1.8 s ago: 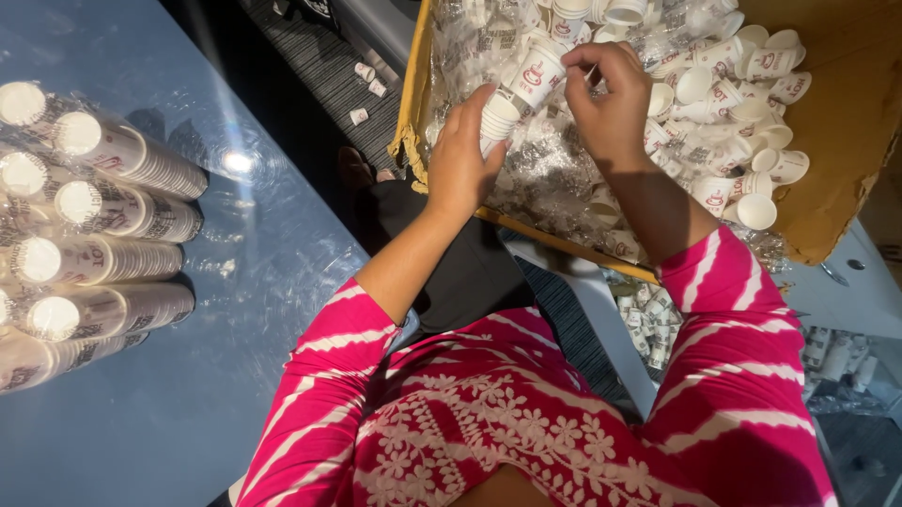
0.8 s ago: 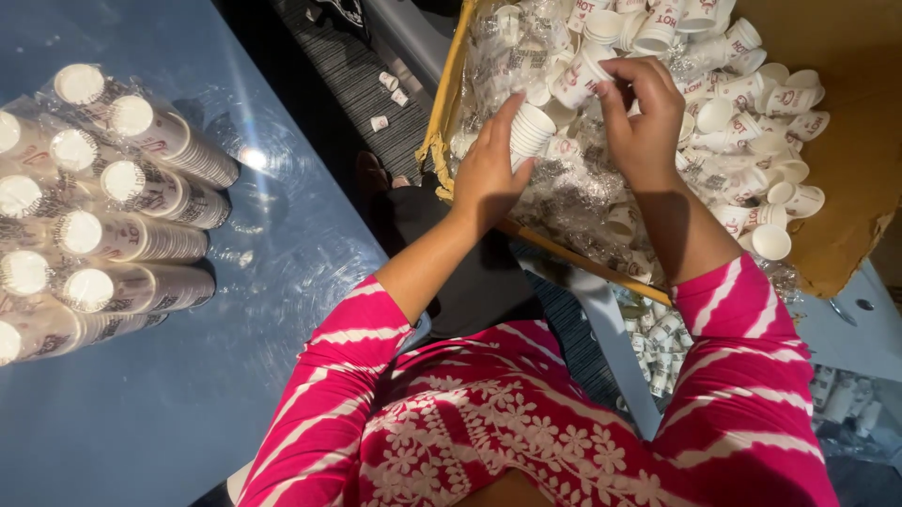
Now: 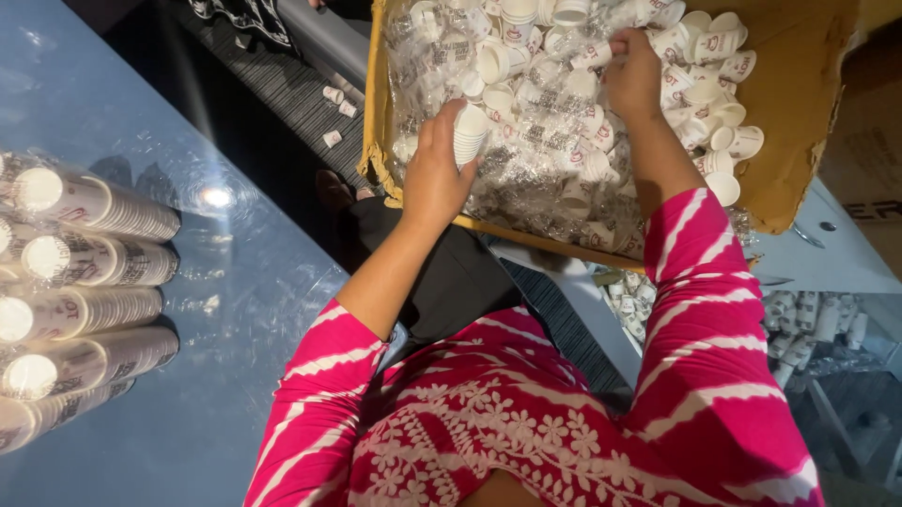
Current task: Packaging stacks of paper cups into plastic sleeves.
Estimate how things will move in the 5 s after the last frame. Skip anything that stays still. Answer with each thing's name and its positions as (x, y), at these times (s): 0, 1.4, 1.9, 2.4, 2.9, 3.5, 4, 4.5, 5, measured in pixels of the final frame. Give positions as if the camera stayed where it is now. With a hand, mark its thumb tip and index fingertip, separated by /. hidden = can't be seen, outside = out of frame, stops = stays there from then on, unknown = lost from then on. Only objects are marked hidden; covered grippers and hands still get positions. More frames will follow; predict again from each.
tall stack of white paper cups: (467, 137) (478, 132) (481, 137) (487, 141) (487, 142) (474, 133) (480, 131) (481, 134) (439, 107)
bunch of crumpled clear plastic sleeves: (533, 169) (533, 169) (533, 169) (533, 169) (533, 169) (533, 169) (533, 169) (533, 169) (519, 184)
left hand: (477, 160)/(458, 99) (487, 166)/(472, 93) (484, 169)/(473, 101) (487, 172)/(475, 113) (486, 174)/(474, 115) (483, 168)/(460, 108) (488, 172)/(468, 90) (487, 173)/(469, 103) (460, 137)/(415, 89)
right hand: (613, 59)/(613, 35) (626, 78)/(632, 69) (641, 13)/(633, 15) (533, 68)/(523, 57) (591, 114)/(573, 82) (527, 108)/(505, 90) (518, 110)/(505, 90) (550, 80)/(573, 61) (486, 166)/(462, 143)

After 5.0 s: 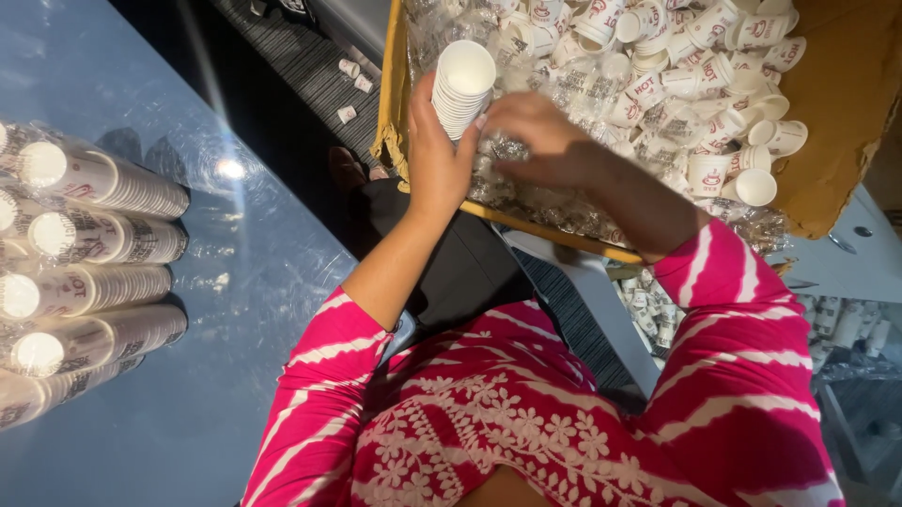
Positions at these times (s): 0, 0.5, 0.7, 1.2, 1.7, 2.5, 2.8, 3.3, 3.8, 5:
tall stack of white paper cups: (461, 93) (469, 97) (473, 99) (472, 98) (486, 103) (484, 114) (487, 108) (482, 105) (489, 108) (492, 97)
bunch of crumpled clear plastic sleeves: (543, 176) (618, 98) (634, 110) (671, 113) stops
few nested printed paper cups: hidden hidden hidden hidden hidden hidden hidden hidden (561, 37) (516, 60)
left hand: (481, 124)/(437, 73) (480, 127)/(442, 74) (481, 129)/(446, 74) (478, 131)/(446, 75) (484, 137)/(460, 77) (493, 144)/(467, 82) (493, 143)/(465, 84) (491, 141)/(461, 84) (484, 143)/(464, 86) (494, 144)/(461, 88)
right hand: (506, 156)/(483, 131) (638, 56)/(634, 57) (656, 67)/(674, 29) (511, 136)/(506, 119) (562, 40)/(567, 36) (520, 132)/(502, 87) (555, 65)/(556, 19) (520, 94)/(533, 75) (592, 27)/(593, 17) (545, 60)/(539, 46)

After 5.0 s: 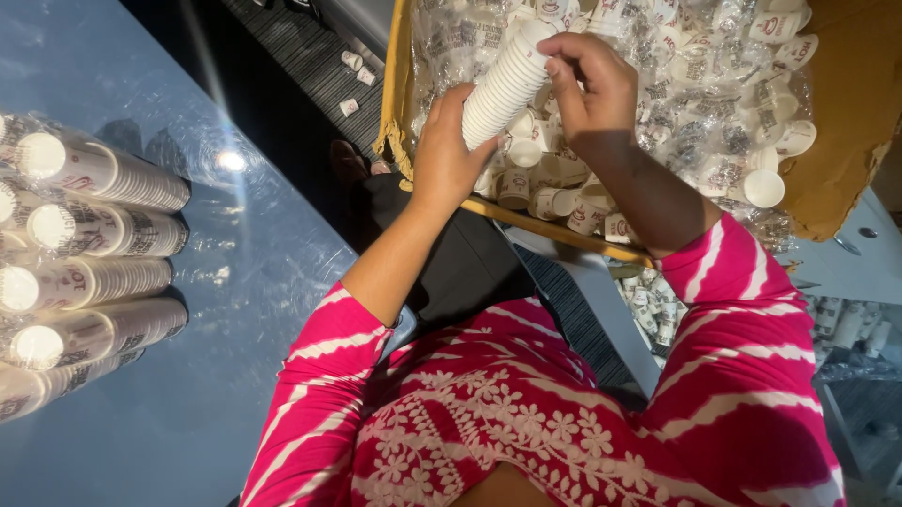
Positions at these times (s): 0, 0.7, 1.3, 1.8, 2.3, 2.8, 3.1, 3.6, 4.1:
tall stack of white paper cups: (502, 93) (485, 102) (494, 91) (510, 103) (496, 116) (495, 125) (488, 122) (473, 125) (526, 76)
clear plastic sleeve: hidden hidden hidden hidden hidden hidden hidden (451, 34) (449, 52)
printed white paper cup: hidden hidden hidden hidden hidden (513, 80) (606, 9) hidden hidden
left hand: (503, 141)/(471, 83) (486, 107)/(465, 75) (502, 130)/(472, 62) (515, 150)/(489, 72) (485, 114)/(467, 63) (499, 123)/(491, 67) (495, 119)/(487, 64) (447, 56)/(422, 14) (435, 71)/(428, 52)
right hand: (557, 56)/(552, 42) (491, 144)/(526, 25) (573, 46)/(562, 32) (550, 74)/(530, 33) (488, 159)/(528, 34) (533, 91)/(527, 82) (599, 37)/outside (461, 169)/(498, 53) (492, 124)/(606, 31)

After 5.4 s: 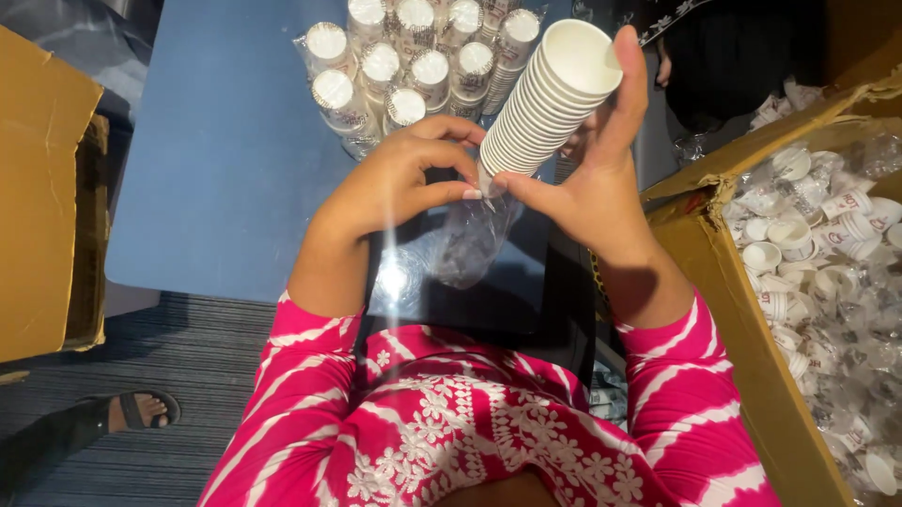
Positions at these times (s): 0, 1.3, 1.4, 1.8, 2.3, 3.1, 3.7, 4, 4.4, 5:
tall stack of white paper cups: (543, 106) (349, 231) (352, 212) (348, 223) (384, 249) (372, 262) (232, 82) (265, 50) (281, 28) (289, 12)
clear plastic sleeve: (471, 237) (346, 247) (345, 227) (340, 231) (382, 254) (372, 265) (233, 87) (264, 53) (280, 31) (289, 14)
left hand: (471, 198)/(473, 181) (321, 238)/(287, 215) (295, 245)/(257, 220) (357, 275)/(293, 243) (343, 212)/(339, 217) (388, 256)/(329, 240) (259, 103)/(193, 76) (281, 83)/(240, 49) (258, 49)/(265, 22) (268, 41)/(273, 9)
right hand: (501, 175)/(633, 47) (377, 211)/(348, 191) (369, 211)/(341, 196) (361, 197)/(355, 184) (371, 193)/(375, 160) (347, 184)/(339, 185) (330, 224)/(318, 230) (327, 234)/(318, 240) (327, 247)/(315, 250) (333, 246)/(322, 246)

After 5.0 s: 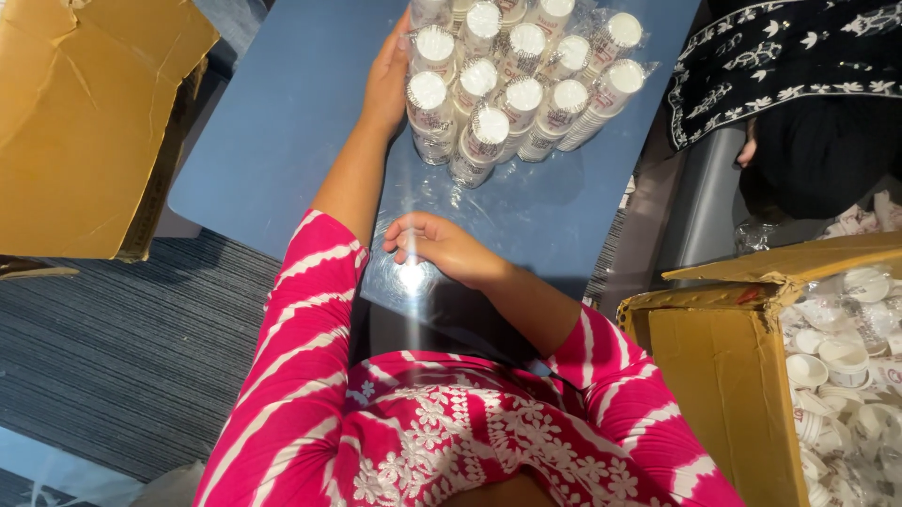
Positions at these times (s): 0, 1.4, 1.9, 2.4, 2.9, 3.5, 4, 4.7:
tall stack of white paper cups: (430, 14) (448, 18) (443, 11) outside outside outside hidden hidden
clear plastic sleeve: (430, 17) (448, 22) (443, 14) outside outside outside hidden hidden
left hand: (405, 37)/(417, 8) (409, 31)/(437, 7) (402, 30)/(426, 1) (383, 27)/(409, 2) (295, 37)/outside (683, 353)/(718, 344) (735, 310)/(755, 301) (741, 324)/(773, 292)
right hand: (401, 242)/(390, 239) (638, 81)/(613, 60) (649, 96)/(628, 69) (664, 105)/(647, 76) (846, 134)/(836, 112) (817, 348)/(822, 341) (743, 352)/(760, 338) (714, 347)/(752, 326)

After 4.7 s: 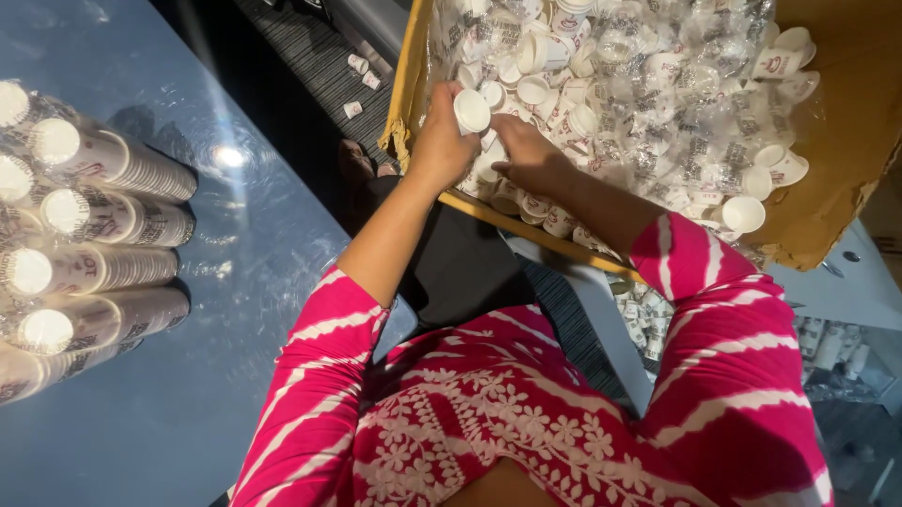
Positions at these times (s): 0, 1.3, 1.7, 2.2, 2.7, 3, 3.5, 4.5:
short stack of white paper cups: (471, 113) (462, 101) (473, 120) (477, 118) (491, 133) (495, 124) (489, 125) (491, 113)
printed white paper cup: hidden (512, 87) (492, 108) hidden hidden hidden hidden hidden
left hand: (476, 131)/(459, 87) (463, 126)/(457, 78) (488, 140)/(474, 89) (494, 139)/(479, 90) (511, 162)/(500, 86) (508, 154)/(505, 91) (501, 151)/(494, 91) (497, 145)/(479, 83)
right hand: (493, 159)/(492, 114) (523, 105)/(521, 92) (513, 112)/(508, 101) (571, 179)/(577, 169) (531, 105)/(530, 94) (522, 147)/(528, 148) (533, 221)/(534, 204) (505, 203)/(503, 179)

